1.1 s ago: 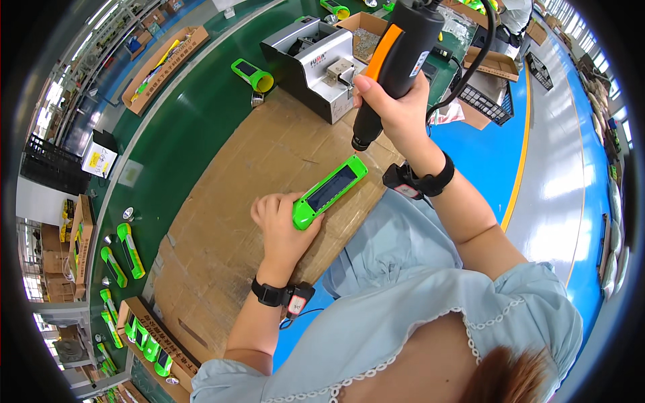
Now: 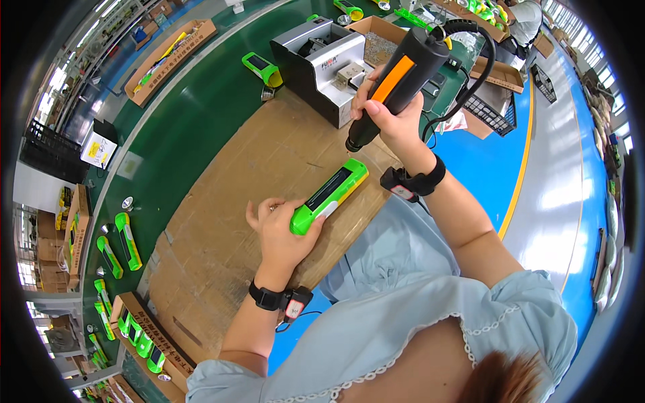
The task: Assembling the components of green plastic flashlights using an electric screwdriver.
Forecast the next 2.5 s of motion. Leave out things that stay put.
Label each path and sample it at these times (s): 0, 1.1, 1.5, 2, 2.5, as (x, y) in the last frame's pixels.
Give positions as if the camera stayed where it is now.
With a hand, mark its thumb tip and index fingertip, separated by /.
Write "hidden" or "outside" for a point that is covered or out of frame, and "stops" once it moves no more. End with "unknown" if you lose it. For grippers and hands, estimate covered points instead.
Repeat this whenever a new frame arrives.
black and orange electric screwdriver: (397, 86) (420, 78) (461, 69) (460, 59) (419, 16)
green flashlight with solar panel: (329, 195) (331, 193) (312, 204) (312, 204) (335, 191)
left hand: (320, 219)/(305, 204) (320, 217)/(307, 197) (365, 179)/(360, 174) (309, 67)/(292, 58) (318, 219)/(303, 198)
right hand: (361, 103)/(370, 75) (379, 95)/(389, 67) (415, 110)/(419, 61) (425, 75)/(439, 50) (380, 14)/(400, 8)

